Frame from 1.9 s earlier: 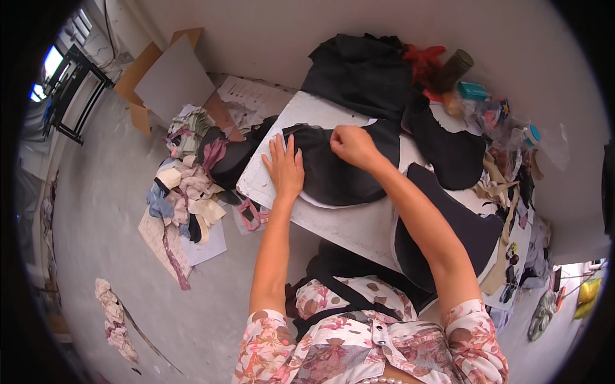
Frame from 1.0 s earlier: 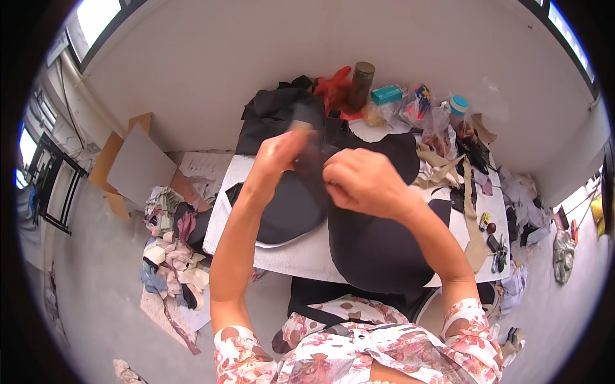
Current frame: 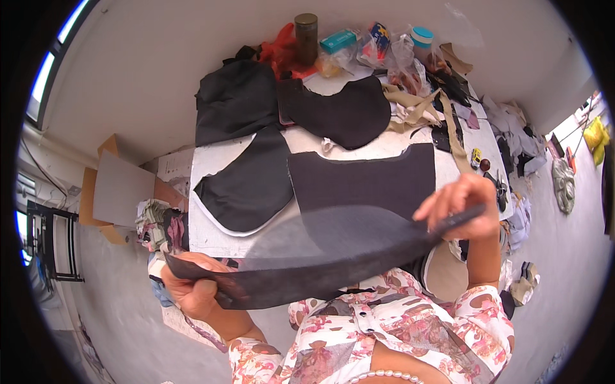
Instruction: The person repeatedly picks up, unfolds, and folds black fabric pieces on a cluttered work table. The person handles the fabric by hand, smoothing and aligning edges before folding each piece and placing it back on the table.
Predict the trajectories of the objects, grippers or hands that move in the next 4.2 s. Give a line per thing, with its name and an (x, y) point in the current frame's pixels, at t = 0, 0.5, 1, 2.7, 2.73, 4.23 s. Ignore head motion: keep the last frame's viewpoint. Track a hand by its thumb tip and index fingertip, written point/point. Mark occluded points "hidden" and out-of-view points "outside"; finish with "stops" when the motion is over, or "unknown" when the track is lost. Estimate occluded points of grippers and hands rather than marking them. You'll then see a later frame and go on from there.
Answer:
sheer black mesh panel: (332, 257) (365, 212) (364, 209) (357, 202) stops
curved black fabric panel: (341, 115) (341, 115) (341, 115) (355, 106) (356, 106) (342, 126)
left hand: (206, 270)/(199, 250) (293, 186)/(294, 183) (296, 176)/(291, 180) (309, 186)/(301, 165) (301, 182)/(295, 165) (306, 102)/(311, 107)
right hand: (440, 236)/(454, 210) (432, 195)/(439, 178) (425, 174)/(430, 153) (313, 123)/(319, 117) (308, 121)/(314, 115) (319, 102)/(317, 99)

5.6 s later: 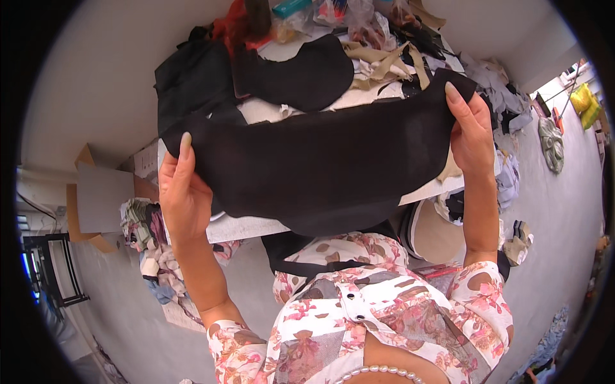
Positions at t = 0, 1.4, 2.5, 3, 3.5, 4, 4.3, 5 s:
sheer black mesh panel: (201, 170) (201, 170) (230, 156) (224, 168) (230, 71) (219, 84) (218, 150) (304, 254)
left hand: (178, 157)/(186, 132) (287, 161)/(272, 125) (180, 216)/(182, 212) (194, 185)/(179, 180) (195, 188)/(180, 181) (178, 120)/(189, 95) (176, 121)/(175, 106) (184, 246)/(183, 238)
right hand: (451, 87)/(431, 82) (364, 156)/(370, 105) (201, 183)/(202, 174) (198, 168)/(201, 167) (242, 25)/(236, 30) (216, 138)/(207, 135) (210, 131)/(172, 95) (452, 240)/(466, 214)

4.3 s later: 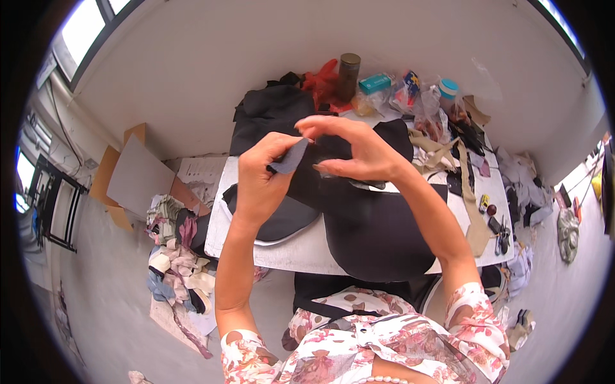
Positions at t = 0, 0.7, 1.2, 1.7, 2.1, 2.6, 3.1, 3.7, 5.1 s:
sheer black mesh panel: (327, 187) (368, 280) (380, 244) (379, 235) stops
curved black fabric panel: (394, 139) (394, 139) (394, 139) (394, 139) (394, 139) (394, 139) (381, 147) (368, 153) (403, 191)
left hand: (298, 151)/(301, 140) (276, 248)/(276, 241) (329, 199)/(326, 202) (325, 189)/(314, 198) (356, 216)/(350, 180) (366, 236)/(363, 197) (304, 202)/(301, 193) (337, 143)/(340, 153) (283, 153)/(299, 135)
right hand: (321, 171)/(304, 131) (472, 285)/(484, 267) (446, 217)/(453, 209) (437, 207)/(448, 186) (417, 227)/(428, 189) (411, 214)/(416, 182) (347, 146)/(346, 144) (354, 132)/(354, 135) (491, 166)/(481, 157)

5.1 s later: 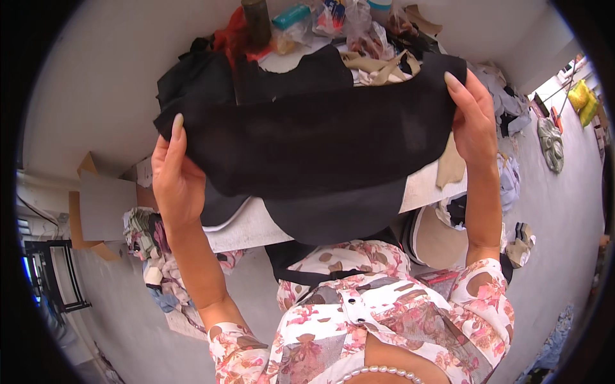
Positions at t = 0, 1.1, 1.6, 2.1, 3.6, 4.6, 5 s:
curved black fabric panel: (312, 139) (329, 185) stops
sheer black mesh panel: (221, 206) (221, 206) (221, 206) (221, 206) (204, 79) (192, 187) (309, 261)
left hand: (170, 142)/(181, 113) (256, 146)/(250, 155) (313, 185)/(299, 146) (281, 185)/(261, 157) (199, 202)/(185, 195) (135, 205)/(126, 191) (202, 227)/(202, 231)
right hand: (450, 75)/(433, 65) (389, 124)/(399, 121) (355, 174)/(352, 133) (298, 143)/(291, 131) (235, 35)/(231, 41) (299, 137)/(294, 121) (431, 207)/(439, 182)

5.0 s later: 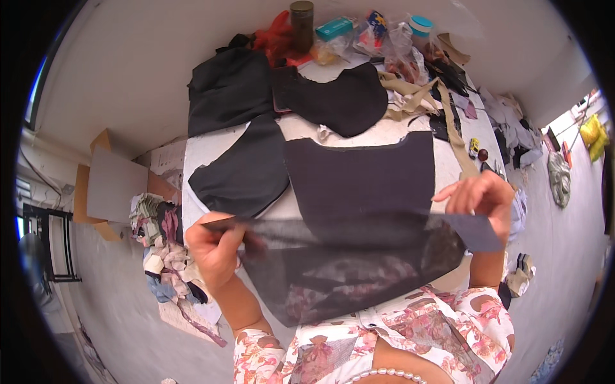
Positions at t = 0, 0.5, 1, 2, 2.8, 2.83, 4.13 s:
sheer black mesh panel: (351, 264) (364, 199) stops
curved black fabric panel: (338, 104) (338, 104) (338, 104) (338, 104) (338, 107) (338, 105) (359, 85)
left hand: (238, 220)/(236, 224) (293, 158)/(291, 163) (295, 151)/(279, 167) (325, 185)/(305, 142) (276, 125)/(279, 121) (282, 117)/(285, 116) (224, 77)/(232, 78)
right hand: (462, 223)/(469, 202) (433, 159)/(436, 166) (423, 152)/(429, 154) (345, 113)/(349, 108) (313, 95)/(313, 96) (313, 94)/(313, 94) (460, 64)/(447, 61)

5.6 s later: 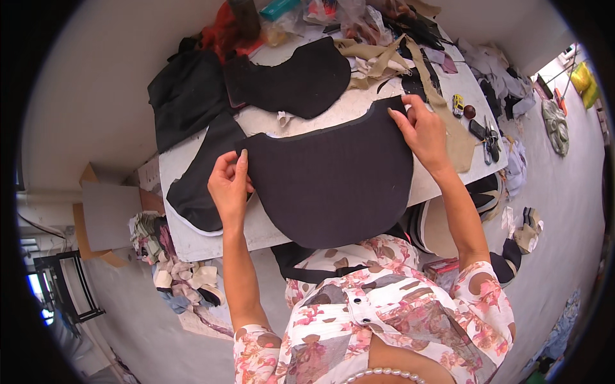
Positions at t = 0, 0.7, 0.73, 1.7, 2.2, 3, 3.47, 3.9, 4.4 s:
sheer black mesh panel: (197, 182) (197, 182) (197, 182) (217, 180) (210, 147) (205, 204) (208, 216) (263, 300) (333, 201)
left hand: (243, 153)/(240, 153) (314, 187)/(299, 145) (314, 185)/(298, 144) (189, 212)/(180, 208) (205, 203)/(190, 197) (166, 139)/(170, 120) (137, 191)/(135, 172) (179, 283)/(173, 273) (239, 171)/(246, 169)
right hand: (393, 113)/(404, 102) (365, 172)/(355, 130) (366, 170)/(356, 128) (208, 190)/(210, 190) (201, 95)/(201, 99) (203, 173)/(171, 153) (303, 154)/(296, 141) (470, 239)/(466, 224) (424, 138)/(423, 139)

